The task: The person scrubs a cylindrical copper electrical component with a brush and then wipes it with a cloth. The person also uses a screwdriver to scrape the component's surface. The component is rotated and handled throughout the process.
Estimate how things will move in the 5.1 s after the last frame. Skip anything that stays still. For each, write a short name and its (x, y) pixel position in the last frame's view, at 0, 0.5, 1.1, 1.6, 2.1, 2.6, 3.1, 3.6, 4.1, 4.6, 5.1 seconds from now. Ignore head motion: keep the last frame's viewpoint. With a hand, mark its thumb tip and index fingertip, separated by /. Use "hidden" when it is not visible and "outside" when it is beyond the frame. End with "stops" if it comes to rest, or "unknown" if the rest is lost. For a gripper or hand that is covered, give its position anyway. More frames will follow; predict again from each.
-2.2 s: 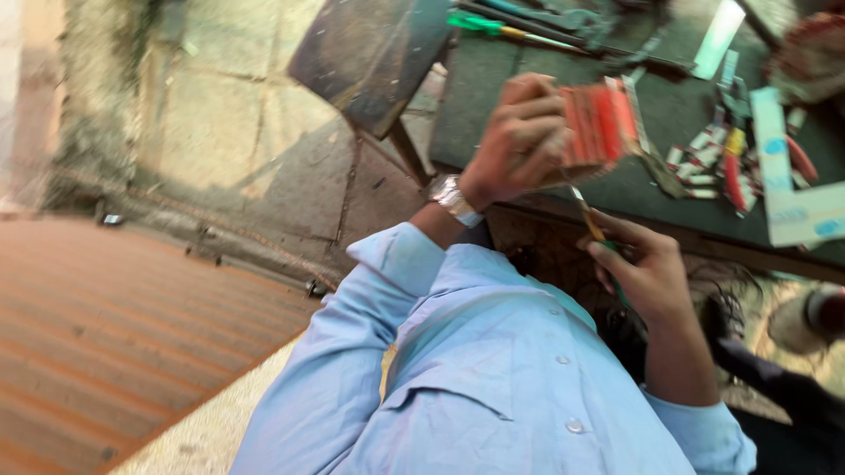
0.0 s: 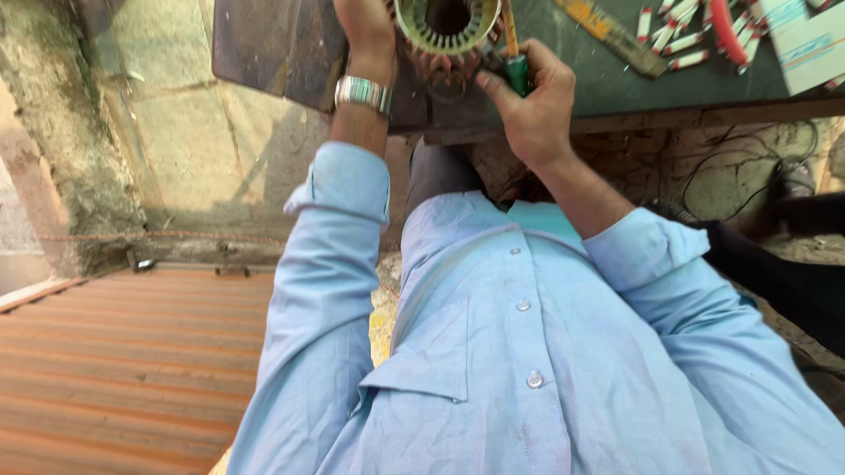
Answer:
copper-colored finned motor housing: (448, 29) (482, 89) (513, 88) (515, 91) (496, 102) (495, 96) (519, 49) (533, 47) (528, 39) (525, 54) (499, 59)
green-handled screwdriver with amber shaft: (511, 37) (554, 115) (653, 74) (650, 83) (566, 109) (515, 135) (527, 107) (535, 112) (533, 121) (649, 122) (567, 161)
left hand: outside (394, 38)/(424, 64) (412, 51)/(434, 67) (415, 55)/(436, 75) (448, 11)/(451, 37) outside outside (521, 53)/(518, 6) (533, 70)/(526, 19) (531, 63)/(531, 30) (473, 41)/(480, 16)
right hand: (474, 73)/(492, 65) (518, 153)/(529, 136) (580, 135)/(591, 124) (576, 143)/(589, 128) (535, 158)/(546, 120) (504, 182)/(502, 151) (511, 144)/(527, 120) (513, 137)/(529, 118) (516, 149)/(525, 129) (631, 146)/(639, 118) (577, 188)/(578, 155)

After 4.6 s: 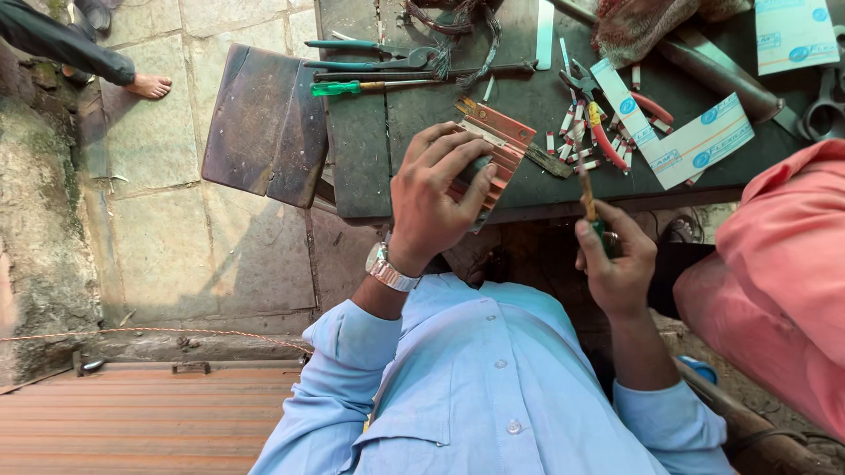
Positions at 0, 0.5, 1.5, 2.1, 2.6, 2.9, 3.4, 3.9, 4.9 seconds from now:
copper-colored finned motor housing: (483, 161) (464, 163) (461, 167) (472, 172) (471, 171) (469, 168) (474, 171) (469, 161) (455, 150)
green-handled screwdriver with amber shaft: (589, 207) (528, 238) (518, 231) (533, 227) (515, 241) (504, 245) (518, 240) (536, 231) (541, 206)
left hand: (488, 167)/(486, 145) (443, 151)/(448, 134) (444, 164)/(449, 145) (452, 175)/(461, 158) (446, 167)/(454, 151) (446, 164)/(454, 147) (451, 170)/(458, 153) (445, 135)/(452, 120) (428, 122)/(431, 109)
right hand: (577, 226)/(581, 203) (537, 260)/(536, 233) (530, 251)/(525, 227) (547, 242)/(537, 222) (524, 260)/(517, 235) (506, 266)/(504, 238) (525, 260)/(517, 234) (543, 251)/(538, 227) (552, 244)/(557, 224)

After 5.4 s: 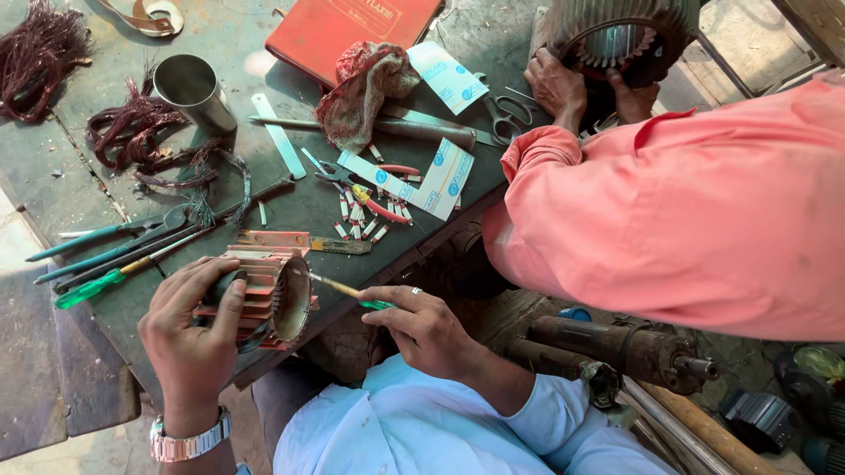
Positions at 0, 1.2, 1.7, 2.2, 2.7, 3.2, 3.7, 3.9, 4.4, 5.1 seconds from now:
copper-colored finned motor housing: (264, 293) (268, 277) (275, 279) (284, 262) (267, 265) (243, 280) (248, 288) (244, 287) (251, 303) (240, 308)
green-handled screwdriver with amber shaft: (351, 292) (351, 299) (359, 269) (348, 267) (343, 264) (328, 264) (330, 267) (315, 274) (304, 291) (301, 298)
left hand: (237, 280)/(229, 260) (246, 268)/(236, 252) (262, 271)/(256, 248) (284, 265)/(272, 245) (261, 288)/(243, 289) (243, 302)/(231, 318) (245, 310)/(238, 316) (232, 312)/(230, 314) (234, 318)/(236, 338) (207, 331)/(220, 353)
right hand: (385, 325)/(368, 320) (388, 312)/(375, 304) (390, 294)/(379, 286) (377, 295)/(366, 287) (367, 292)/(359, 282) (361, 294)/(349, 287) (352, 293)/(343, 284) (342, 300)/(332, 291) (323, 307)/(313, 300) (325, 319)/(315, 312)

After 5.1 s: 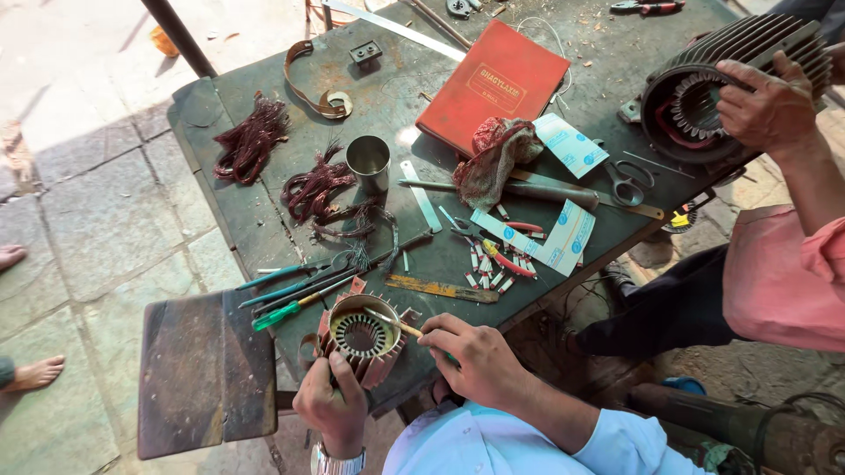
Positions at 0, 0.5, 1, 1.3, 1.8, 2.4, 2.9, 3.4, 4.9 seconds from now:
copper-colored finned motor housing: (359, 338) (365, 334) (392, 349) (385, 351) (390, 341) (389, 334) (395, 325) stops
green-handled screwdriver with amber shaft: (415, 332) (441, 332) (463, 353) (460, 362) (465, 360) (463, 341) (468, 333) (447, 372) (455, 355)
left hand: (333, 354)/(338, 377) (330, 342)/(337, 368) (394, 312)/(390, 304) (401, 310)/(392, 305) (421, 278)/(394, 270) (424, 283)/(407, 280) (419, 280)/(400, 278) (418, 282)/(401, 283) (425, 273)/(404, 277)
right hand: (433, 355)/(426, 346) (471, 366)/(462, 361) (485, 372)/(482, 363) (482, 380)/(480, 368) (485, 377)/(485, 363) (485, 353)/(486, 341) (486, 363)/(479, 340) (480, 384)/(464, 359) (476, 374)/(462, 352)

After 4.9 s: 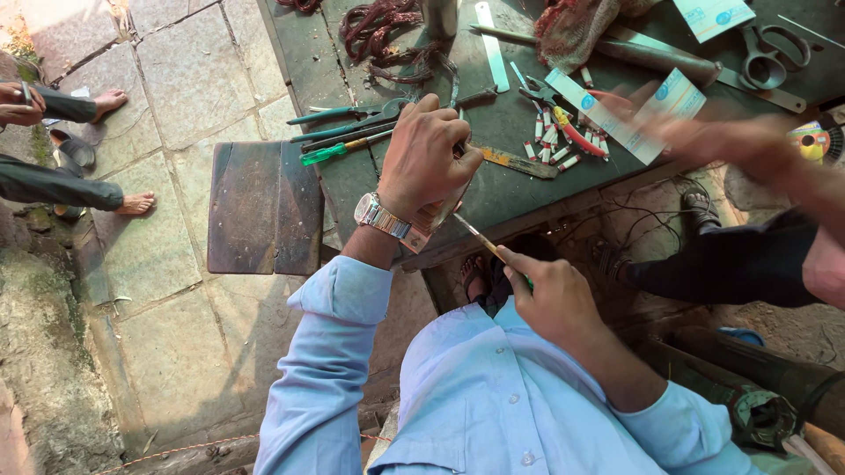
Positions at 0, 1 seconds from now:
left hand: (474, 150)/(452, 153) (455, 155)/(442, 155)

